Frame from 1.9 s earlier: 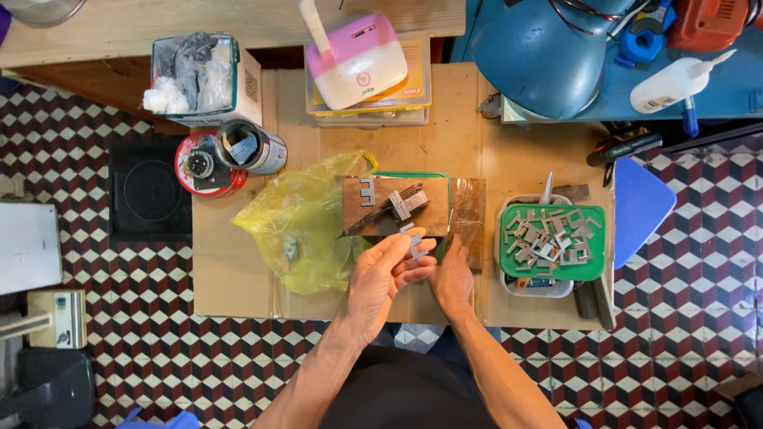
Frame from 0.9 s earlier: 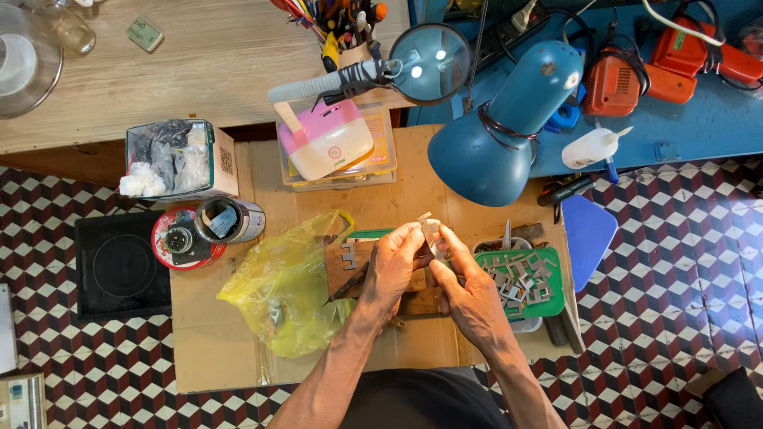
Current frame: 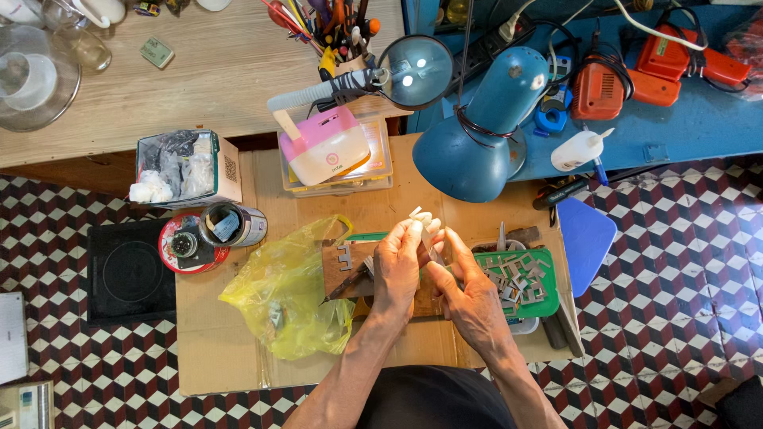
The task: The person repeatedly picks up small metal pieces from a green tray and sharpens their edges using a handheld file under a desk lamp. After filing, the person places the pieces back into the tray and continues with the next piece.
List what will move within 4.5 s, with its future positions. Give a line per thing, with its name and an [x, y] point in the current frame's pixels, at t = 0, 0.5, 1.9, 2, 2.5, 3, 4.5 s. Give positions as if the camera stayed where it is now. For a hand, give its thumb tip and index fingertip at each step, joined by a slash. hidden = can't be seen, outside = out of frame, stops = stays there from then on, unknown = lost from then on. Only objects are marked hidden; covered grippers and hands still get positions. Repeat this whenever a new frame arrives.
green-handled utility knife: [438, 256] [442, 267] [582, 296] [585, 299] [516, 291] [519, 287] [516, 319]
small E-shaped metal piece: [417, 216] [417, 238] hidden hidden hidden hidden hidden
left hand: [413, 225]/[426, 214] [418, 246]/[431, 239] [500, 254]/[496, 236] [498, 254]/[497, 240] [483, 259]/[483, 250] [481, 283]/[477, 266] [471, 279]/[472, 267]
right hand: [434, 269]/[449, 228] [442, 283]/[453, 257] [567, 287]/[575, 281] [570, 290]/[575, 282] [508, 292]/[517, 287] [509, 283]/[517, 285] [506, 280]/[498, 275]

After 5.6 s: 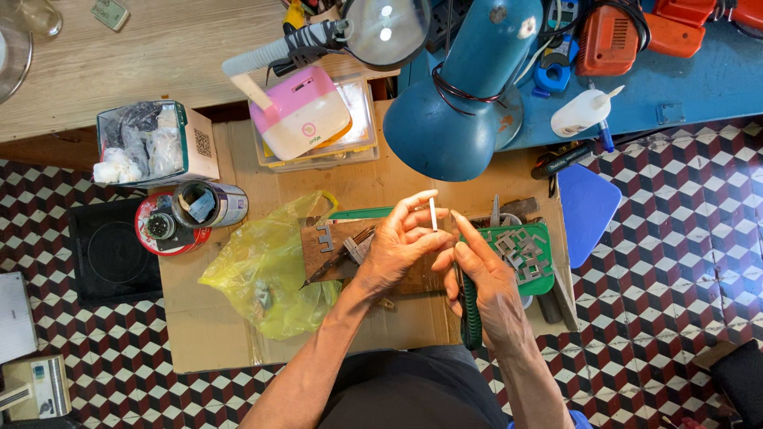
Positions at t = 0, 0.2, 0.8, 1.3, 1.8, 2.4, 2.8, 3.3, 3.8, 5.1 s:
green-handled utility knife: [467, 292] [475, 286] [462, 275] [466, 269] [469, 262] [472, 262] [469, 261] [469, 264] stops
small E-shaped metal piece: [433, 214] [432, 208] [438, 200] [443, 197] stops
left hand: [438, 233]/[433, 192] [428, 216]/[434, 194] [434, 213]/[436, 190] [438, 208]/[444, 192] [438, 197]/[450, 190] [438, 189]/[449, 187] [434, 188]/[445, 185] [439, 192]/[447, 187] [434, 198]/[441, 186] [434, 200]/[443, 191]
right hand: [462, 248]/[455, 217] [475, 240]/[465, 212] [461, 223]/[442, 195] [466, 216]/[447, 191] [470, 209]/[450, 187] [469, 205]/[445, 183] [465, 205]/[442, 183] [470, 209]/[452, 181] [466, 216]/[449, 187] [464, 216]/[447, 188]

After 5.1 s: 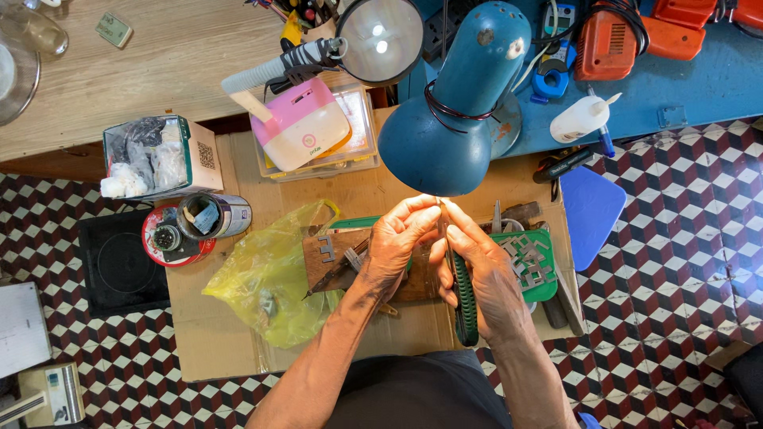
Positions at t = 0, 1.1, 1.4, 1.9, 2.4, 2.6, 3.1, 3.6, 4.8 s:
right hand: [457, 232]/[442, 202] [451, 220]/[434, 197] [450, 218]/[434, 195] [449, 218]/[434, 195] [442, 235]/[435, 202] [440, 234]/[434, 202] [442, 241]/[437, 207] [451, 242]/[441, 209] [460, 243]/[450, 215]

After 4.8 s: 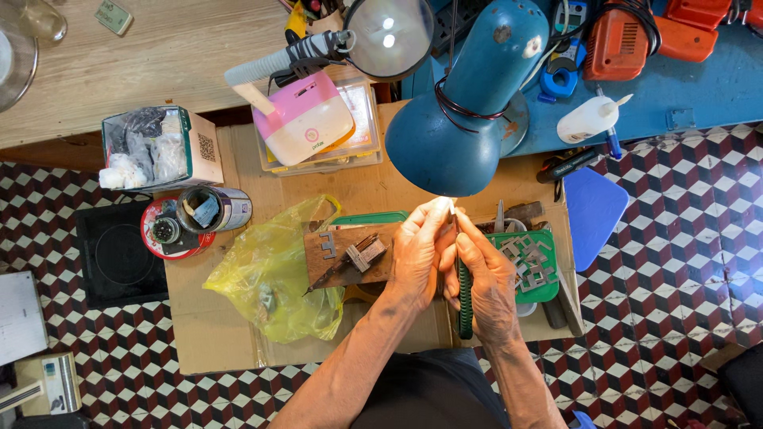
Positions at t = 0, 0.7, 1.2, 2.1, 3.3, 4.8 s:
left hand: [440, 204]/[452, 209] [435, 209]/[448, 199] [428, 206]/[441, 206] [429, 203]/[438, 196] [430, 197]/[442, 196] [439, 202]/[445, 197]
right hand: [467, 242]/[456, 212] [457, 247]/[450, 217] [462, 236]/[448, 209] [456, 225]/[442, 199] [458, 218]/[448, 193] [465, 245]/[456, 208]

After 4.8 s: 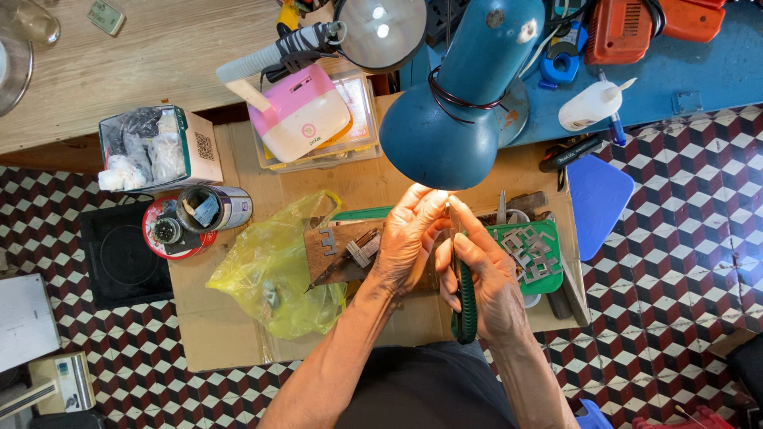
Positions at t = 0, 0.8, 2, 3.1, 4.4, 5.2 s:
green-handled utility knife: [463, 279] [463, 276] [466, 276] [456, 283] [467, 262] [465, 261]
right hand: [465, 240]/[455, 202] [463, 236]/[455, 202] [471, 230]/[454, 203] [447, 242]/[449, 209] [464, 211]/[452, 181] [463, 214]/[451, 181]

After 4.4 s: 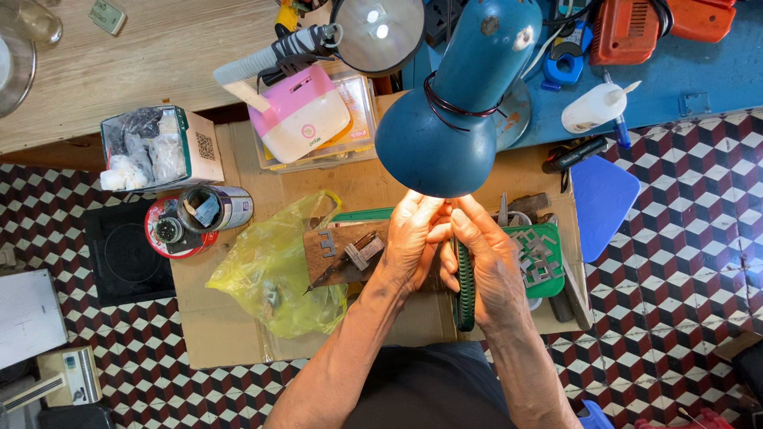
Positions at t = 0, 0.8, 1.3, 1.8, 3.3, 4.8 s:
green-handled utility knife: [464, 269] [462, 269] [459, 269] [457, 269] [456, 273] [458, 303]
small E-shaped metal piece: [448, 205] [441, 205] [445, 205] [444, 207] [437, 203] [436, 235]
left hand: [439, 189]/[448, 184] [430, 195]/[442, 182] [432, 201]/[435, 189] [432, 202]/[434, 189] [422, 193]/[428, 191] [424, 215]/[448, 221]
right hand: [461, 218]/[450, 186] [460, 222]/[449, 187] [454, 226]/[444, 190] [454, 227]/[447, 193] [452, 231]/[447, 197] [446, 264]/[442, 235]

